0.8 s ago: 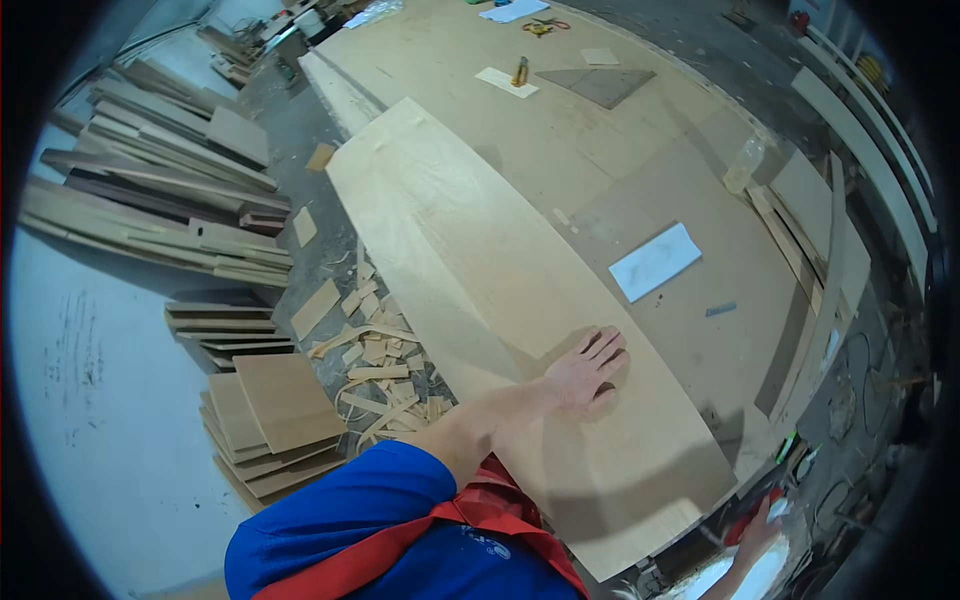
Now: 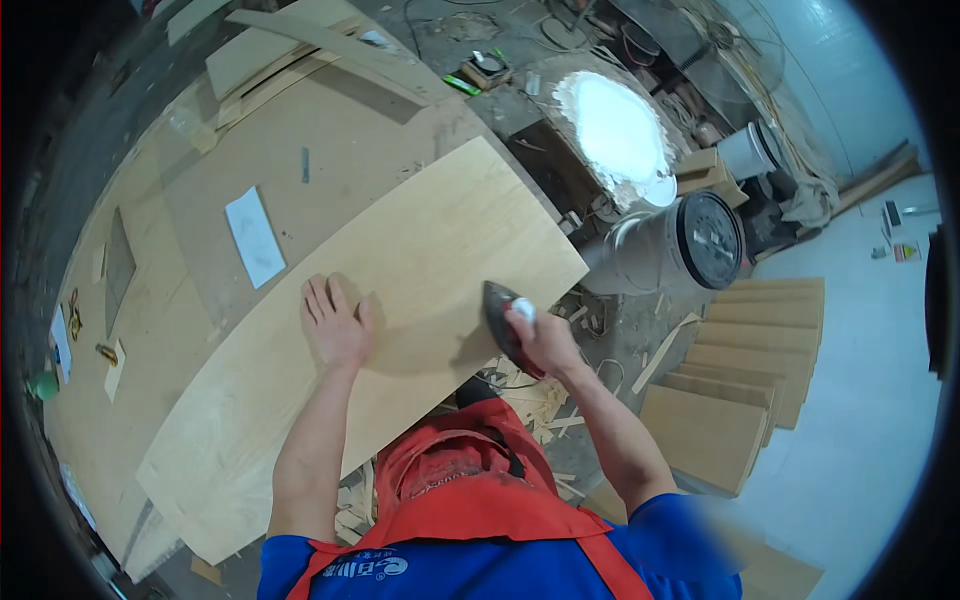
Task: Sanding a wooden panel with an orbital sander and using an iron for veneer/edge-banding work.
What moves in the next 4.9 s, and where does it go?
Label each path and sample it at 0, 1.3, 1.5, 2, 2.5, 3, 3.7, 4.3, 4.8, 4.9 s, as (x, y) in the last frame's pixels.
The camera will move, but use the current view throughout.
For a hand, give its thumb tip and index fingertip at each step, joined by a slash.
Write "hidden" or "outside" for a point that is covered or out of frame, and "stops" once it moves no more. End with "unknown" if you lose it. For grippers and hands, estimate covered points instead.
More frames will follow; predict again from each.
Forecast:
red and white electric iron: (511, 325) (508, 320) (569, 266) (542, 209) (480, 177) (539, 191) (468, 347) (410, 292) (404, 221) (347, 255)
left hand: (360, 302)/(328, 276) (469, 317)/(469, 260) (391, 274)/(361, 241) (394, 278)/(364, 247) (394, 280)/(363, 251) unknown
right hand: (513, 314)/(523, 321) (510, 321)/(521, 328) (567, 245)/(563, 269) (539, 178)/(539, 209) (484, 136)/(493, 172) (545, 145)/(549, 173) (474, 345)/(489, 362) (407, 276)/(432, 290) (386, 184)/(408, 221) (321, 237)/(348, 250)

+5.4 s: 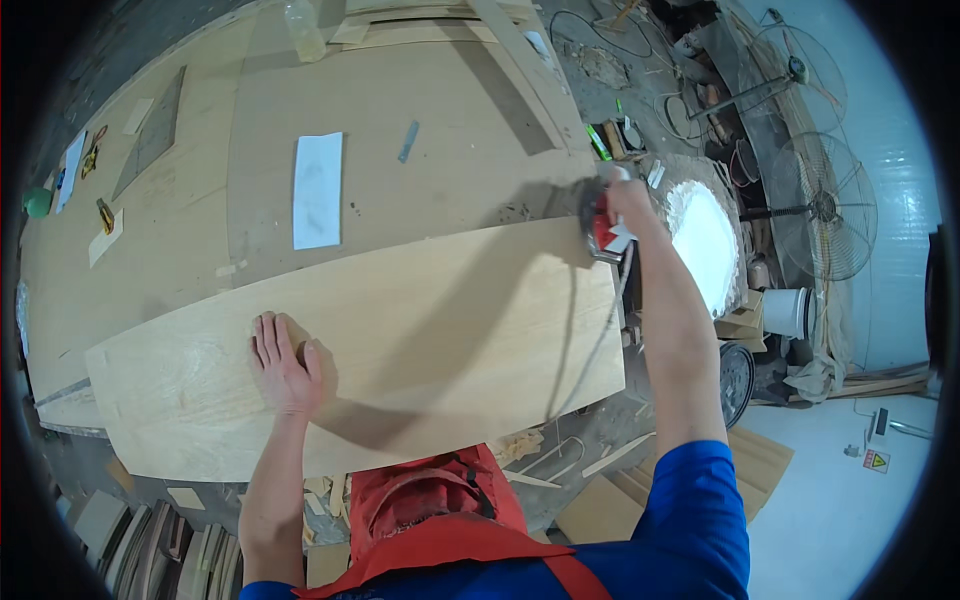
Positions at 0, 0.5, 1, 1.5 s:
red and white electric iron: (603, 216) (339, 261) (534, 259) (392, 353)
left hand: (304, 346)/(276, 317) (311, 344)/(279, 313) (245, 347)/(211, 334) (241, 344)/(213, 330)
right hand: (601, 190)/(611, 197) (316, 237)/(342, 251) (543, 222)/(543, 258) (380, 337)/(396, 365)

